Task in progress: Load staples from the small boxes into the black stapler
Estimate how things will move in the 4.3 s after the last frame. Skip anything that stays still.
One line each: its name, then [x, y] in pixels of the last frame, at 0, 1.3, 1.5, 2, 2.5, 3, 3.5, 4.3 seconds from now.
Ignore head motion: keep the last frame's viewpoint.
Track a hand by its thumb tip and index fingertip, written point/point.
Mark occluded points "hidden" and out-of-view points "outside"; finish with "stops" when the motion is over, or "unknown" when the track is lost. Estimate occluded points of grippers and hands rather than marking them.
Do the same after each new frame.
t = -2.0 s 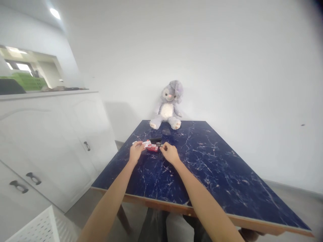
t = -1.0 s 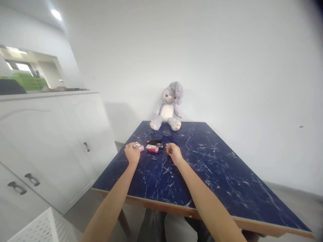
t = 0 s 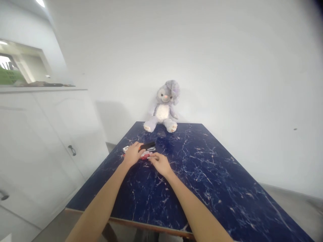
black stapler with orange button: [148, 146] [148, 145] [149, 146] [159, 154] [166, 158] stops
left hand: [144, 149]/[144, 146] [146, 147]/[145, 142] [147, 148]/[146, 142] [155, 154]/[156, 147] [161, 163]/[162, 154] [162, 163]/[160, 157] [161, 163]/[158, 158] [161, 163]/[159, 160]
right hand: [151, 160]/[149, 159] [156, 154]/[155, 157] [162, 152]/[160, 153] [162, 159]/[163, 155] [168, 162]/[169, 159] [169, 161]/[175, 164] [171, 162]/[176, 165] [174, 164]/[176, 166]

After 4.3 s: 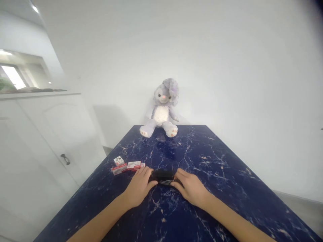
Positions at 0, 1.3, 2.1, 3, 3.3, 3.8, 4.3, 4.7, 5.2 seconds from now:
red and white staple box: [119, 169] hidden hidden hidden hidden hidden [132, 168] [133, 164] [133, 166]
red and white staple box: [134, 165] [134, 165] [140, 170] [142, 167] [143, 167] [143, 168] [148, 164] stops
silver strip of staples: hidden hidden [210, 169] [189, 169] [179, 177] [179, 182] stops
left hand: [156, 180]/[155, 175] [134, 159]/[131, 150] [142, 170]/[144, 164] [142, 170]/[141, 165] [142, 170]/[141, 165] [142, 170]/[142, 162] [135, 166]/[133, 157] [137, 164]/[137, 159] [154, 180]/[156, 171]
right hand: [173, 181]/[176, 183] [206, 171]/[200, 164] [211, 171]/[208, 162] [187, 173]/[184, 166] [177, 179]/[176, 174] [181, 183]/[179, 183] [182, 184]/[181, 183] [184, 183]/[181, 181] [184, 184]/[182, 184]

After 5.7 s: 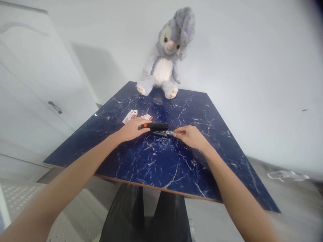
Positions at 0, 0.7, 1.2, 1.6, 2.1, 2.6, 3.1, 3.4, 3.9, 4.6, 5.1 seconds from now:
left hand: [150, 129]/[151, 123] [150, 129]/[152, 122] [151, 129]/[152, 122] [150, 133]/[151, 122] [151, 134]/[152, 122] [151, 134]/[152, 121] [151, 135]/[152, 125] [152, 136]/[152, 126] [157, 133]/[155, 126] [157, 134]/[154, 129] [156, 134]/[152, 130]
right hand: [175, 135]/[173, 136] [171, 134]/[169, 133] [176, 134]/[173, 136] [178, 133]/[179, 128] [173, 136]/[173, 133] [173, 132]/[172, 126] [173, 133]/[172, 134] [173, 134]/[170, 135] [175, 138]/[178, 122] [171, 135]/[170, 135] [175, 135]/[173, 134]

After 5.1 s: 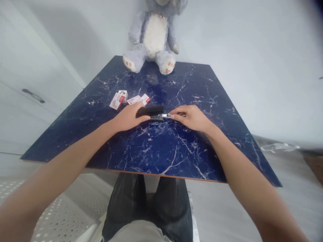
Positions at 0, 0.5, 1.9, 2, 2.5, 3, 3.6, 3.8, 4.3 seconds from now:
black stapler with orange button: [151, 112] [150, 112] [141, 112] stops
red and white staple box: [118, 101] [118, 101] [115, 98] [121, 99] [133, 97] [137, 96] [142, 105] [141, 106] [144, 102]
silver strip of staples: [168, 115] [172, 108] [171, 105] [170, 103] [146, 102] [149, 102] [150, 102] [149, 103] [153, 95]
left hand: [149, 117]/[144, 113] [150, 118]/[144, 113] [123, 102]/[121, 97] [123, 97]/[123, 92] [128, 95]/[134, 91] [134, 104]/[138, 86] [136, 114]/[144, 100] [136, 114]/[144, 94] [140, 112]/[147, 99]
right hand: [173, 116]/[170, 116] [173, 110]/[171, 111] [171, 107]/[173, 104] [171, 105]/[172, 102] [147, 104]/[146, 102] [151, 104]/[149, 102] [152, 103]/[150, 102] [152, 104]/[150, 103] [161, 96]/[161, 96]

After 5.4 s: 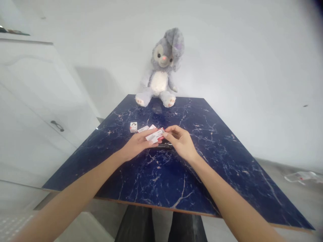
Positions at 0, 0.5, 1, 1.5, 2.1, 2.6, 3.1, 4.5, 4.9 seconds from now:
black stapler with orange button: [164, 145] [164, 145] [164, 145] [164, 145] [164, 145] [164, 145] [151, 152] [184, 141] [192, 144]
red and white staple box: [155, 136] [158, 133] [157, 135] [157, 135] [158, 134] [130, 131] [152, 153] stops
red and white staple box: [153, 127] [153, 127] [153, 127] [153, 127] [153, 127] [153, 127] [153, 127] [157, 125] [153, 149]
left hand: [154, 143]/[158, 129] [154, 139]/[156, 128] [153, 145]/[156, 132] [154, 143]/[158, 129] [154, 142]/[156, 130] [134, 127]/[133, 124] [151, 149]/[152, 138] [156, 132]/[157, 119] [148, 160]/[154, 142]
right hand: [164, 133]/[165, 133] [167, 129]/[168, 127] [168, 132]/[167, 129] [167, 132]/[165, 129] [165, 134]/[162, 130] [187, 140]/[193, 129] [171, 159]/[174, 135] [169, 142]/[170, 131] [167, 145]/[166, 132]

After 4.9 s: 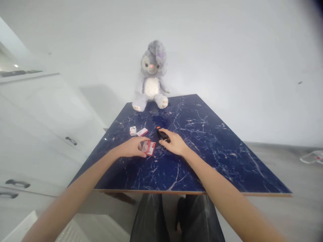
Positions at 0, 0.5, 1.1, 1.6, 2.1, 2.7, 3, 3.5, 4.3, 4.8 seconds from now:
black stapler with orange button: [163, 135] [157, 136] [157, 139] [159, 138] [162, 136] [160, 135] [159, 135] [163, 135] [212, 117] [216, 115]
red and white staple box: [150, 150] [154, 151] [155, 152] [155, 152] [157, 148] [156, 148] [156, 148] [158, 147] [206, 122] [208, 125]
red and white staple box: [142, 132] [142, 132] [144, 140] [154, 143] [156, 141] [154, 141] [154, 141] [156, 140] [205, 118] [207, 117]
red and white staple box: [146, 146] [153, 145] [152, 148] [152, 148] [156, 145] [156, 146] [156, 146] [158, 144] [206, 121] [208, 122]
small white box with black print: [133, 130] [133, 130] [133, 130] [133, 130] [133, 130] [133, 130] [148, 131] [155, 131] [204, 114] [206, 112]
left hand: [146, 156]/[150, 141] [150, 144]/[151, 130] [147, 145]/[147, 135] [156, 155]/[151, 129] [160, 153]/[151, 129] [127, 130]/[128, 124] [147, 129]/[150, 129] [159, 150]/[156, 131] [204, 127]/[203, 113] [159, 118]/[155, 113]
right hand: [160, 142]/[158, 131] [159, 143]/[156, 133] [159, 144]/[156, 133] [159, 144]/[157, 133] [161, 142]/[159, 132] [160, 142]/[157, 133] [160, 141]/[158, 133] [163, 140]/[160, 131] [206, 122]/[214, 112] [222, 120]/[212, 124]

